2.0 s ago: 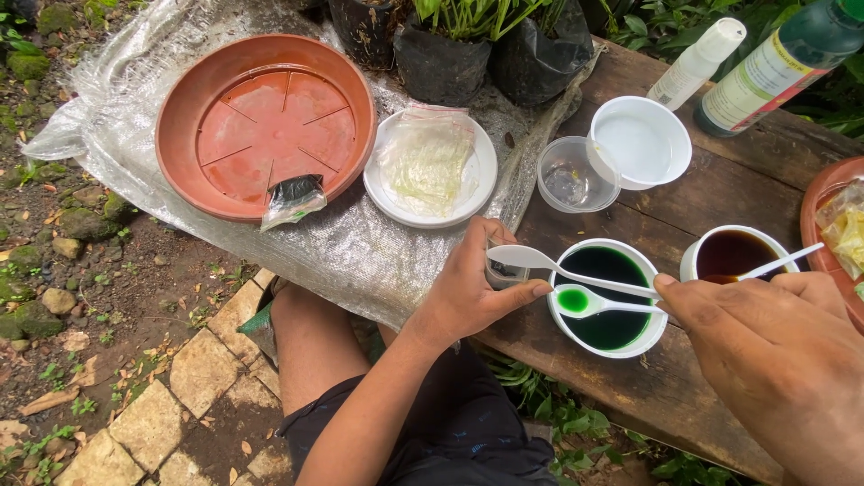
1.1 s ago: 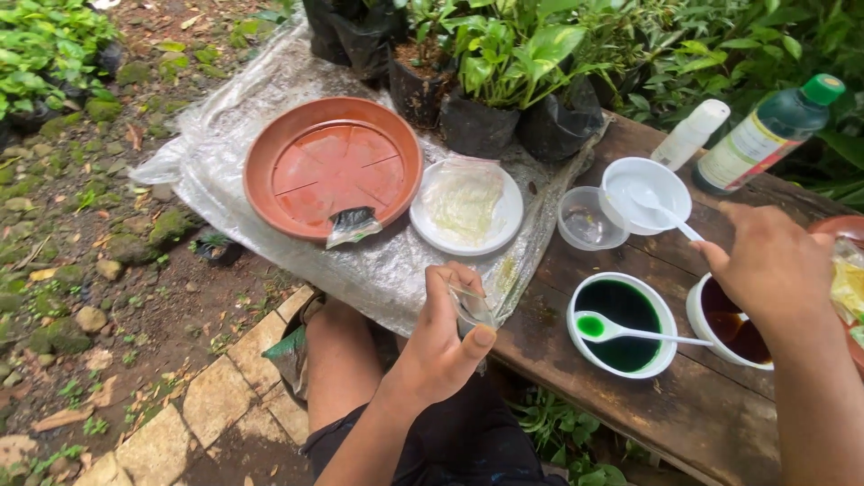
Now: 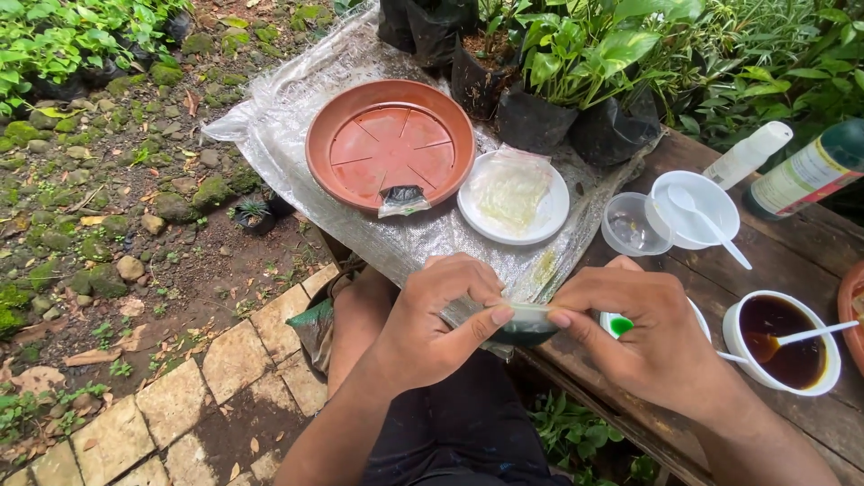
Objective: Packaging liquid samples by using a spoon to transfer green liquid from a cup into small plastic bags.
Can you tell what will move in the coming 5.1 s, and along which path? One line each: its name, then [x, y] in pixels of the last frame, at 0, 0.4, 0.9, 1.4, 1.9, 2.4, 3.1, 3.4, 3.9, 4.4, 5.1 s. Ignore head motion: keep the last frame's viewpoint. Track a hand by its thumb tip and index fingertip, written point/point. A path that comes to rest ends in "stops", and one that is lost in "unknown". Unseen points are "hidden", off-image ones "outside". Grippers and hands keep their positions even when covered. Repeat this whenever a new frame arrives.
small zip bag of dark liquid: [527, 324] [504, 334] [421, 264] [368, 155] [371, 190] [369, 195] [357, 192] stops
left hand: [509, 310]/[494, 314] [508, 340]/[497, 340] [413, 246]/[406, 251] [347, 130]/[355, 146] [362, 194]/[362, 192] [375, 226]/[369, 203] [402, 202]/[405, 211] [430, 233]/[420, 187] [513, 171]/[501, 166] [501, 169]/[510, 169] [550, 172]/[539, 185]
right hand: [547, 317]/[539, 323] [513, 342]/[515, 352] [565, 353]/[546, 312] [649, 326]/[637, 278] [666, 322]/[658, 284] [675, 325]/[666, 287] [731, 333]/[714, 288] [753, 342]/[736, 290] [786, 413]/[775, 424] [794, 419]/[771, 442] [796, 421]/[768, 444]

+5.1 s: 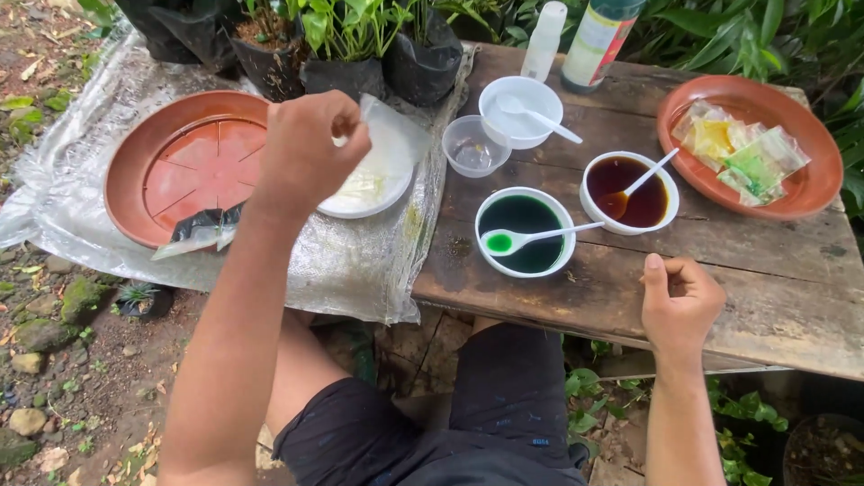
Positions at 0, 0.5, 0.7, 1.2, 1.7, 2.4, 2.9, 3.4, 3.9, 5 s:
small clear zip bag: [382, 140] [438, 257] [421, 265] [430, 279] [450, 281] [551, 143] [578, 106] [602, 90] [614, 108] [628, 83]
left hand: [360, 130]/[353, 147] [445, 215]/[434, 227] [435, 232]/[405, 248] [444, 249]/[416, 267] [453, 263]/[425, 279] [565, 184]/[554, 167] [598, 148]/[564, 107] [633, 91]/[646, 61] [641, 95]/[663, 101] [658, 63]/[710, 37]
right hand: [652, 253]/[643, 282] [652, 258]/[643, 280] [652, 267]/[642, 286] [525, 328]/[538, 360] [621, 461]/[653, 467] [586, 170]/[571, 147] [607, 115]/[597, 123] [638, 79]/[624, 110] [599, 126]/[633, 162] [643, 90]/[636, 125]

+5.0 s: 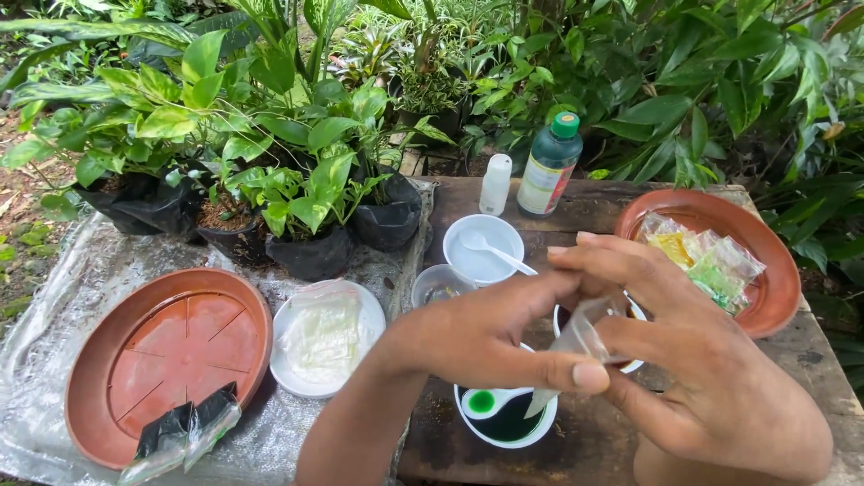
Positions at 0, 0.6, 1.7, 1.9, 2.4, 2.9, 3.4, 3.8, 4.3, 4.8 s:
small clear zip bag: [572, 351] [585, 356] [562, 354] [553, 363] [558, 350] [558, 346] [563, 363] [548, 346] [489, 337] [438, 369]
left hand: [594, 383]/[641, 301] [620, 392]/[605, 404] [578, 423]/[626, 300] [576, 431]/[597, 336] [594, 409]/[596, 316] [593, 407]/[598, 314] [598, 411]/[598, 350] [583, 399]/[588, 309] [528, 383]/[513, 288] [466, 394]/[444, 349]
right hand: [588, 361]/[590, 370] [591, 381]/[595, 407] [584, 406]/[563, 409] [595, 366]/[582, 342] [590, 319]/[583, 290] [597, 315]/[586, 294] [574, 333]/[574, 255] [576, 315]/[604, 256] [568, 307]/[581, 277] [521, 394]/[532, 379]

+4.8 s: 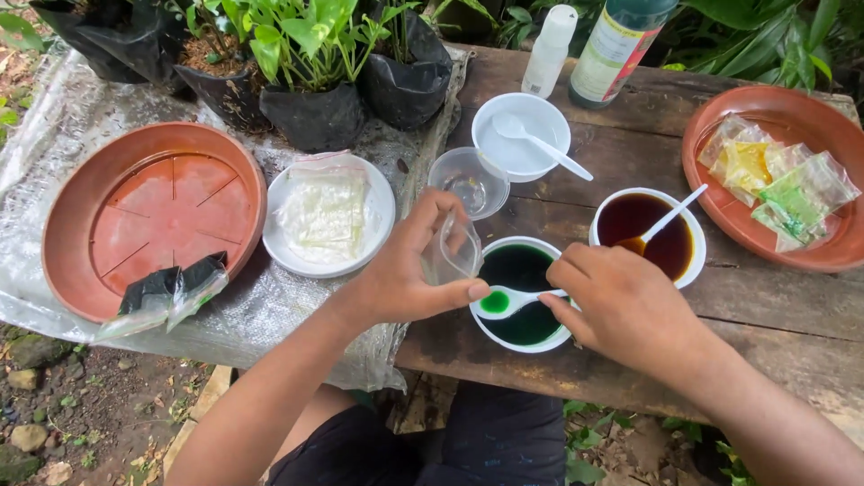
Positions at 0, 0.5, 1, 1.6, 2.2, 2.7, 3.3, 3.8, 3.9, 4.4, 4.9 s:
green-stained white plastic spoon: [528, 297] [529, 293] [529, 286] [529, 280] [539, 282] [541, 282] [557, 258] [525, 229] [520, 227] [490, 242] [483, 248]
right hand: [544, 296]/[560, 281] [553, 304]/[563, 291] [548, 297]/[549, 283] [550, 285]/[554, 278] [559, 287]/[563, 282] [559, 288]/[565, 279] [575, 260]/[585, 254] [546, 233]/[557, 228] [539, 235]/[550, 224] [507, 256]/[513, 250] [516, 250]/[515, 260]

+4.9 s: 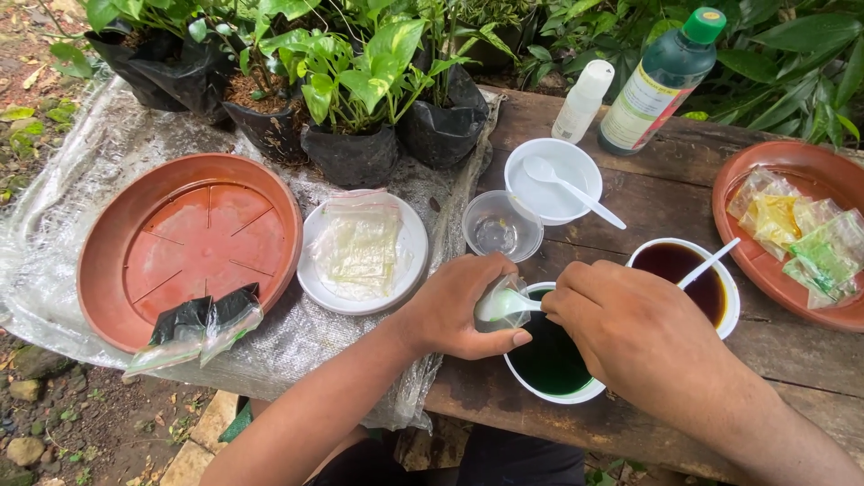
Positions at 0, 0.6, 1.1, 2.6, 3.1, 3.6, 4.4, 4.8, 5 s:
green-stained white plastic spoon: [532, 305] [601, 312] [590, 301] [573, 321] [573, 345] [583, 354] [605, 292] [552, 294] [543, 303]
right hand: [561, 306]/[559, 316] [618, 316]/[629, 324] [596, 310]/[616, 307] [583, 327]/[595, 321] [583, 348]/[601, 342] [595, 360]/[613, 353] [615, 298]/[643, 301] [560, 305]/[580, 289] [548, 310]/[576, 303]

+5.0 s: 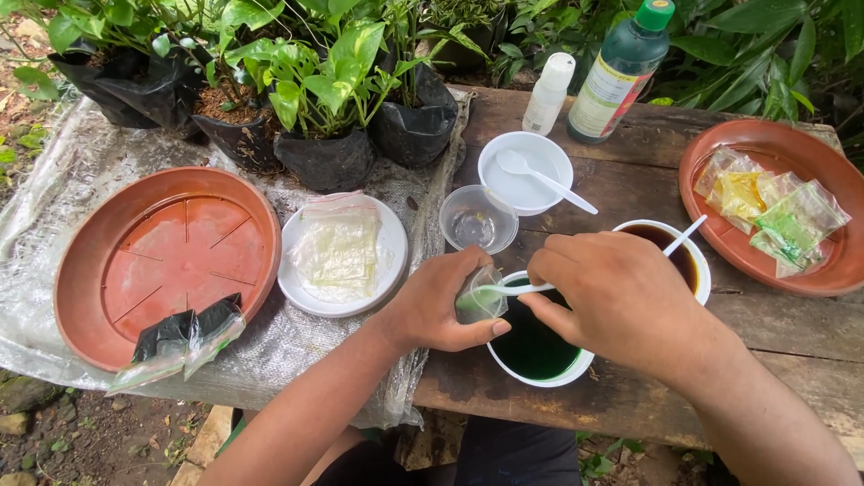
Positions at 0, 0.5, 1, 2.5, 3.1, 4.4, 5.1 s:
green-stained white plastic spoon: [518, 289] [558, 270] [571, 280] [548, 328] [576, 282] [540, 259] [547, 252]
right hand: [524, 296]/[550, 287] [572, 285]/[598, 273] [573, 275]/[600, 281] [549, 315]/[575, 316] [582, 279]/[620, 289] [547, 264]/[577, 268] [556, 260]/[574, 259]

